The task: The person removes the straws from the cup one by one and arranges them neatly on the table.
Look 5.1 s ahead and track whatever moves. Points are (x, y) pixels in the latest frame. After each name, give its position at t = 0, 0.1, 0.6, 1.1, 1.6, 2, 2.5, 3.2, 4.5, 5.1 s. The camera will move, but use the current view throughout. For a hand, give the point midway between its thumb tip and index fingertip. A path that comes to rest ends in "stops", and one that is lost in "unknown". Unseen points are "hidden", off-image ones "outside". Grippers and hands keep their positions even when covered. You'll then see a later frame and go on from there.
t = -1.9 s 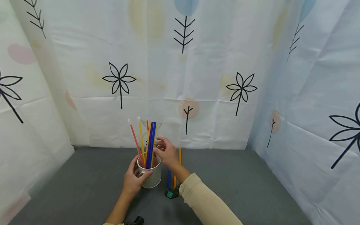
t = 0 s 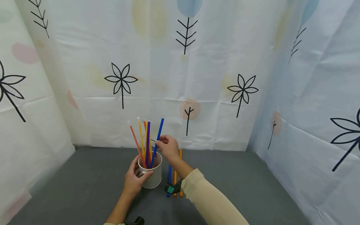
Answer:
thick blue straw: (157, 143) (158, 142) (165, 137) (174, 127) (183, 132) (185, 140) (189, 155) (189, 169) (191, 171) (187, 171)
right hand: (155, 141) (156, 140) (164, 130) (177, 117) (185, 118) (186, 129) (189, 144) (189, 158) (189, 162) (186, 163)

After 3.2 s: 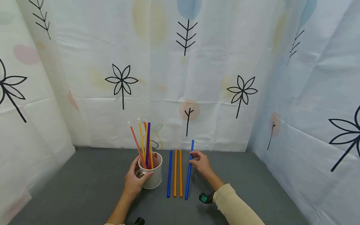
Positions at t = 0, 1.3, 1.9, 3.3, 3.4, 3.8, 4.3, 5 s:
thick blue straw: (190, 169) (191, 171) (188, 171) (187, 174) (187, 174) (185, 159) stops
right hand: (189, 158) (189, 163) (186, 163) (185, 169) (185, 169) (184, 167) (183, 161) (174, 154)

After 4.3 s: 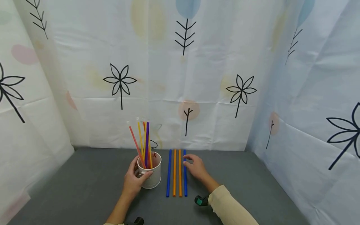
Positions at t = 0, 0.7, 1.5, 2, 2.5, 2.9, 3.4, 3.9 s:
right hand: (183, 161) (173, 154) (157, 146) (149, 142) (143, 144) (142, 143) (144, 143) (145, 142)

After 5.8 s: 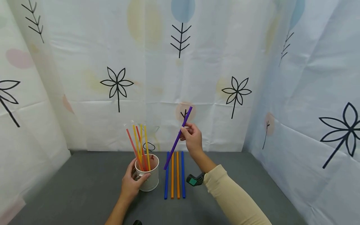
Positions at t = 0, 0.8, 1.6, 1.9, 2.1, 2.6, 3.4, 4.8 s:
thick purple straw: (178, 137) (188, 159) (191, 172) (193, 173) (195, 174) (195, 176) (189, 175) (188, 172)
right hand: (180, 127) (190, 145) (192, 160) (197, 165) (199, 166) (196, 169) (188, 171) (186, 169)

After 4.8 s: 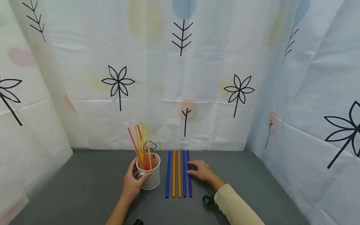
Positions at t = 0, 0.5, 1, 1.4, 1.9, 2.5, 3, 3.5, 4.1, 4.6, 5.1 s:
thin yellow wrapped straw: (148, 146) (148, 146) (148, 146) (148, 146) (148, 146) (148, 146) (148, 146) (147, 148) (157, 146) (166, 137) (173, 132)
right hand: (187, 169) (187, 167) (187, 163) (183, 158) (173, 152) (159, 150) (150, 145) (145, 148) (154, 145) (165, 132) (174, 121)

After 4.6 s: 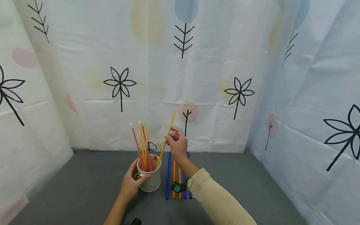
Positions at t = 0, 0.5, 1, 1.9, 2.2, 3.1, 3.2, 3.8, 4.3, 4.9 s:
thin yellow wrapped straw: (167, 137) (174, 133) (181, 133) (191, 148) (194, 155) (201, 172) (200, 173) (199, 176) (197, 176) (196, 175)
right hand: (166, 133) (176, 122) (180, 124) (191, 141) (195, 148) (200, 165) (199, 166) (196, 170) (195, 172) (193, 171)

